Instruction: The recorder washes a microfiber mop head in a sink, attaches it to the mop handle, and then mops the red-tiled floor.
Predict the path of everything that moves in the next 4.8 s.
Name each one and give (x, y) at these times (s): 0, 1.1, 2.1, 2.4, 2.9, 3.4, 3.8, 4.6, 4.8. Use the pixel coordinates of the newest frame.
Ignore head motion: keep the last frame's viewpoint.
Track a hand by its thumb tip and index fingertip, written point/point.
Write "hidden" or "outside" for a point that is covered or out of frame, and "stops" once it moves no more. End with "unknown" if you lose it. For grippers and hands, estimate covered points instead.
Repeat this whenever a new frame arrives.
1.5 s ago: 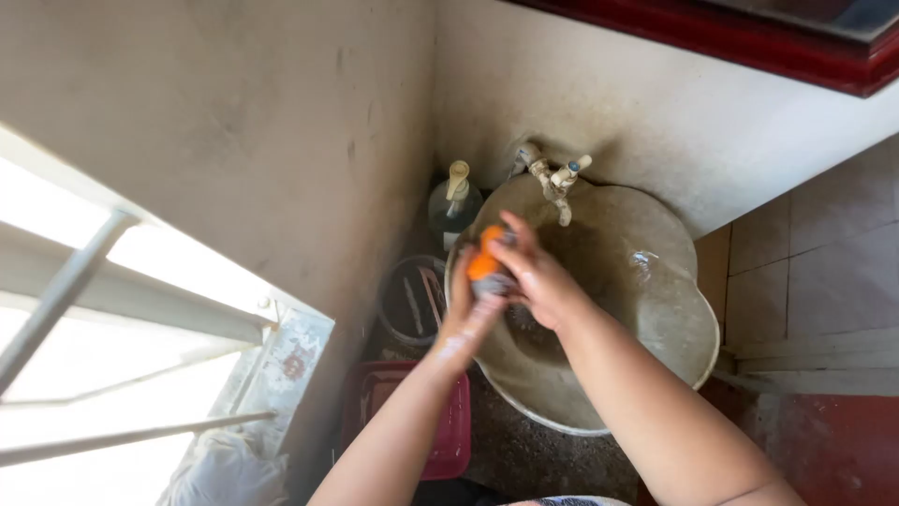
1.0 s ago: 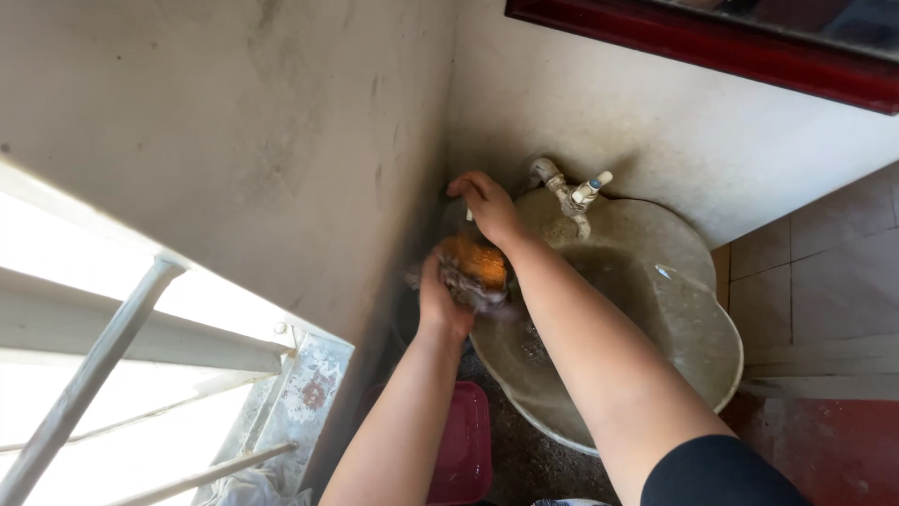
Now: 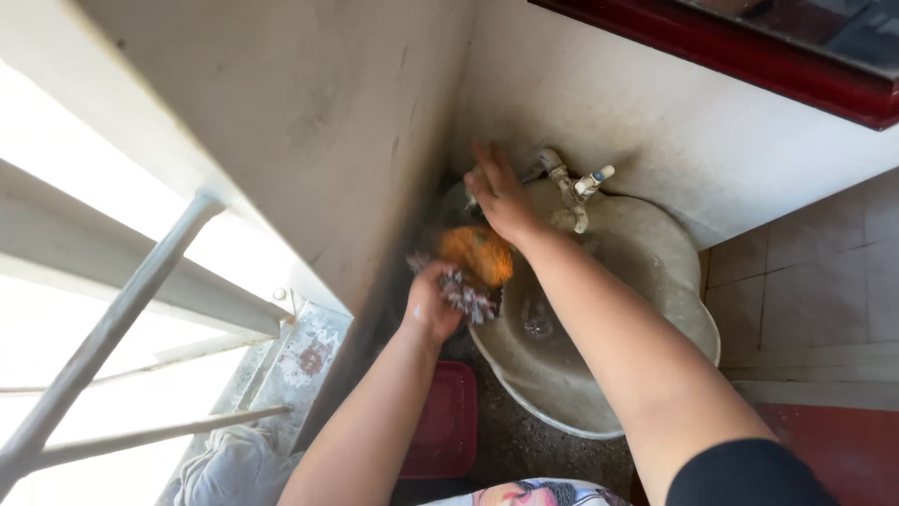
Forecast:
orange microfiber mop head: (471, 267) (507, 275) (486, 306) (524, 308) (532, 297) (501, 280) (498, 296) (495, 300) (512, 280)
pink scrub brush: hidden hidden hidden (552, 234) (562, 239) (528, 278) (511, 264) (497, 255) (528, 234)
left hand: (448, 266)/(450, 270) (469, 306)/(486, 304) (500, 310)/(504, 305) (539, 296)/(524, 297) (526, 308)/(495, 337) (495, 265)/(477, 285) (488, 275)/(480, 299) (474, 246)/(470, 271) (474, 249)/(463, 276)
right hand: (472, 174)/(477, 140) (434, 244)/(439, 228) (436, 239)/(429, 227) (564, 212)/(577, 192) (562, 252)/(562, 230) (517, 301)/(541, 274) (499, 281)/(523, 255) (477, 273)/(510, 249) (511, 249)/(541, 234)

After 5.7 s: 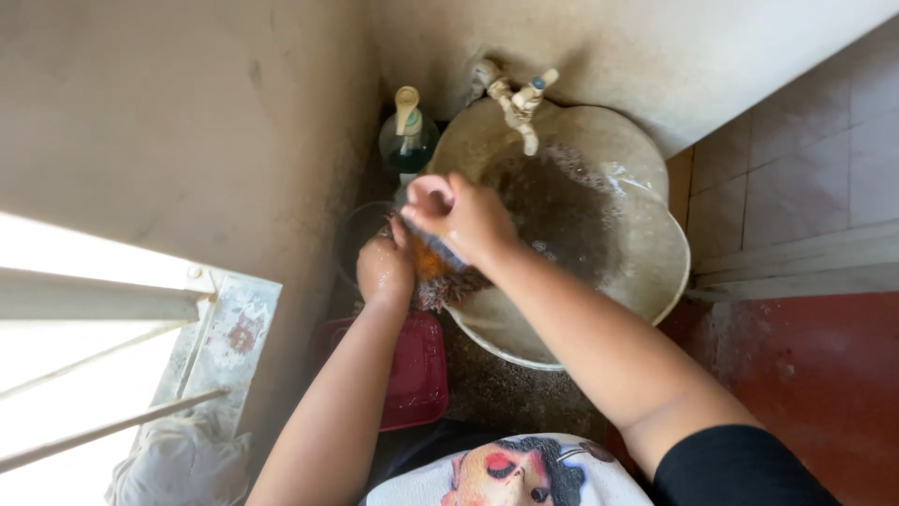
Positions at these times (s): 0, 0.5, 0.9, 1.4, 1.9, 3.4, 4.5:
orange microfiber mop head: (433, 261) (439, 265) (441, 286) (441, 278) (451, 258) (426, 270) (421, 293)
pink scrub brush: (431, 211) (479, 211) (453, 242) (467, 245) (484, 226) (502, 222) (470, 239)
left hand: (399, 222)/(399, 255) (397, 243)/(378, 217) (420, 220)/(404, 223) (420, 214)/(406, 223) (421, 208)/(406, 215) (468, 207)/(442, 210) (364, 254)/(364, 262)
right hand: (403, 211)/(437, 200) (455, 219)/(487, 195) (436, 245)/(447, 188) (448, 271)/(449, 225) (472, 252)/(472, 218) (489, 237)/(488, 216) (460, 236)/(465, 244)

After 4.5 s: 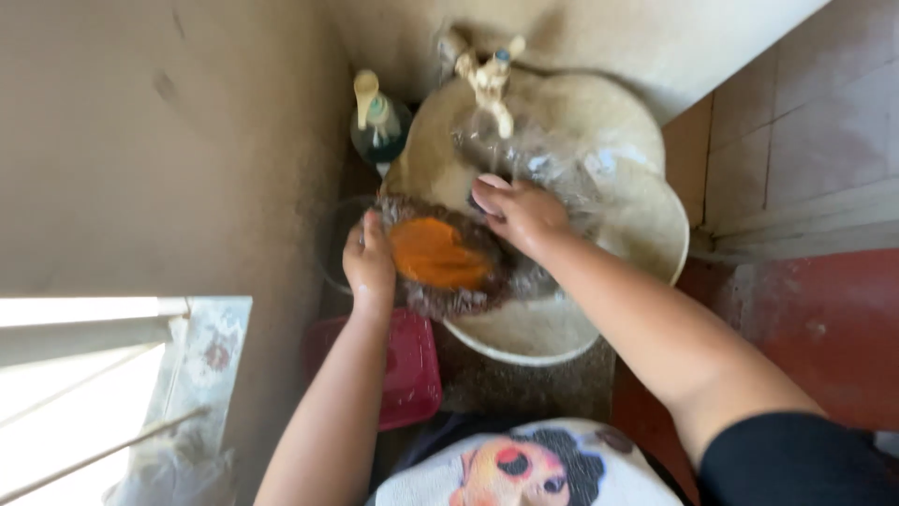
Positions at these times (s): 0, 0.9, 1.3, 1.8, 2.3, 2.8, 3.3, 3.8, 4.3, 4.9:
orange microfiber mop head: (438, 254) (429, 278) (434, 280) (419, 239) (443, 233) (414, 206) (362, 213) (373, 201) (365, 216) (370, 212)
pink scrub brush: (490, 195) (393, 213) (400, 215) (444, 198) (488, 172) (482, 186) (403, 159) (402, 176) (350, 161) (396, 166)
left hand: (377, 213)/(378, 222) (385, 217)/(394, 218) (383, 217)/(391, 216) (377, 205)/(379, 214) (386, 211)/(384, 220) (396, 170)/(376, 160) (341, 197)/(297, 186) (338, 179)/(325, 199) (335, 183)/(326, 200) (334, 192)/(321, 207)
right hand: (480, 192)/(485, 201) (379, 244)/(373, 206) (400, 243)/(397, 206) (431, 225)/(424, 184) (478, 191)/(472, 149) (491, 219)/(471, 199) (382, 187)/(384, 133) (405, 205)/(394, 167) (344, 178)/(336, 124) (393, 191)/(381, 148)

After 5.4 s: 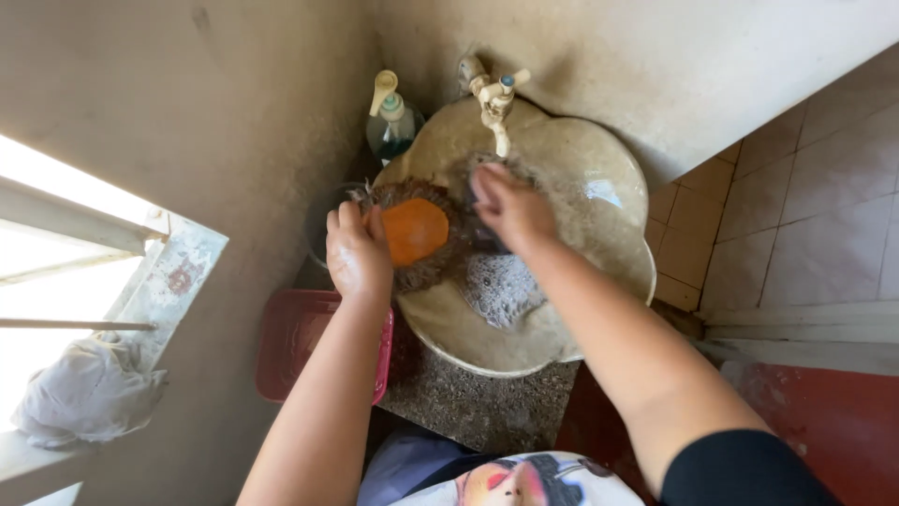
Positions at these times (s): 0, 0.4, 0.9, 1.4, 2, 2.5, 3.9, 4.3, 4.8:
orange microfiber mop head: (413, 232) (426, 221) (466, 210) (444, 238) (460, 233) (443, 236) outside outside outside
pink scrub brush: (485, 187) (511, 192) (486, 182) hidden hidden (471, 235) stops
left hand: (377, 209)/(360, 221) (469, 228)/(465, 210) (466, 216)/(468, 179) (437, 184)/(429, 190) (447, 206)/(436, 198) (447, 218)/(452, 219) outside outside outside
right hand: (480, 195)/(481, 168) (517, 204)/(512, 171) (497, 202)/(484, 198) (451, 199)/(443, 192) (467, 203)/(447, 196) (423, 227)/(426, 212) outside outside outside

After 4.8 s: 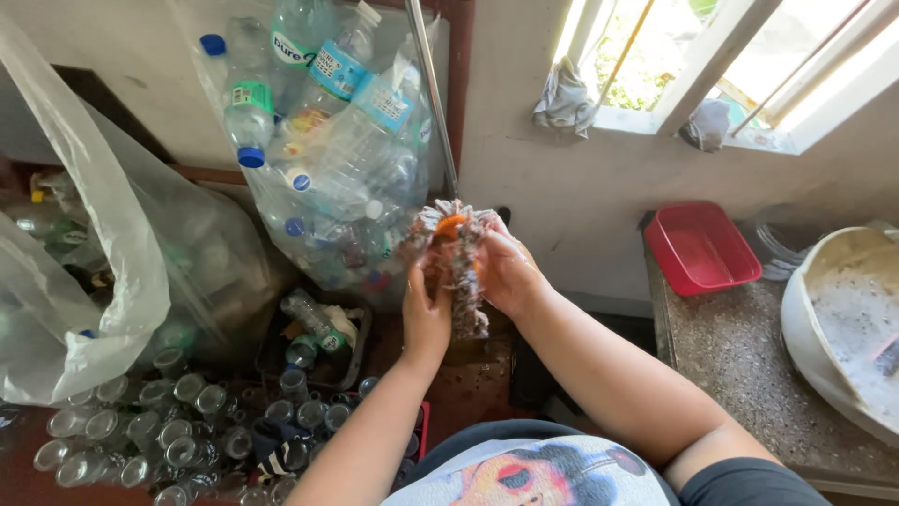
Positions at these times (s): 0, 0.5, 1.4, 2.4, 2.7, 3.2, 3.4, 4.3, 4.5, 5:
orange microfiber mop head: (455, 256) (473, 257) (476, 265) (386, 255) (396, 259) (427, 359) (444, 409) outside outside outside
metal mop handle with gray disc: (435, 105) (435, 105) (435, 105) (415, 148) (464, 229) (467, 393) (463, 433) outside outside outside
left hand: (447, 277)/(435, 257) (472, 281)/(476, 270) (456, 266)/(471, 268) (397, 280)/(397, 253) (399, 282)/(401, 252) (428, 387)/(442, 336) (452, 448)/(459, 381) outside outside outside
right hand: (475, 232)/(478, 219) (512, 253)/(511, 234) (501, 243)/(509, 228) (411, 162)/(407, 156) (466, 251)/(461, 247) (491, 474)/(492, 485) outside outside outside outside

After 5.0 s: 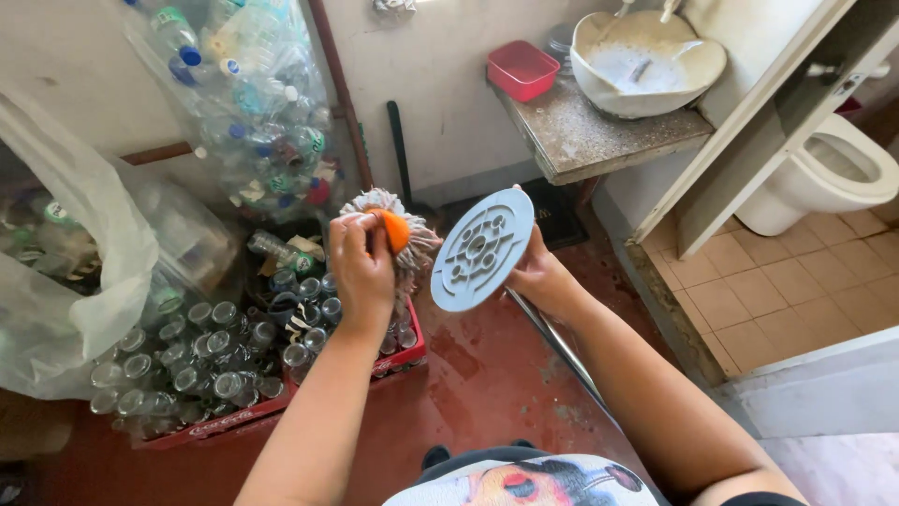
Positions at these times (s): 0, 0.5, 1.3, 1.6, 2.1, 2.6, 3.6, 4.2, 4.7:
orange microfiber mop head: (393, 236) (404, 273) (378, 296) (365, 255) (355, 235) (376, 215) (385, 214) (394, 240) (417, 223)
metal mop handle with gray disc: (523, 304) (521, 300) (450, 318) (428, 320) (403, 334) (450, 284) (436, 329) (429, 355) (443, 329)
left hand: (386, 224)/(380, 219) (391, 254)/(382, 240) (379, 266)/(369, 263) (372, 249)/(356, 248) (399, 239)/(406, 229) (366, 210)/(360, 211) (381, 251)/(384, 237) (380, 239)/(382, 226) (372, 281)/(378, 261)
right hand: (494, 270)/(507, 216) (498, 255)/(484, 233) (465, 270)/(466, 272) (448, 276)/(450, 283) (417, 277)/(418, 290) (473, 230)/(472, 246) (428, 272)/(421, 286) (408, 295)/(397, 271) (444, 267)/(435, 243)

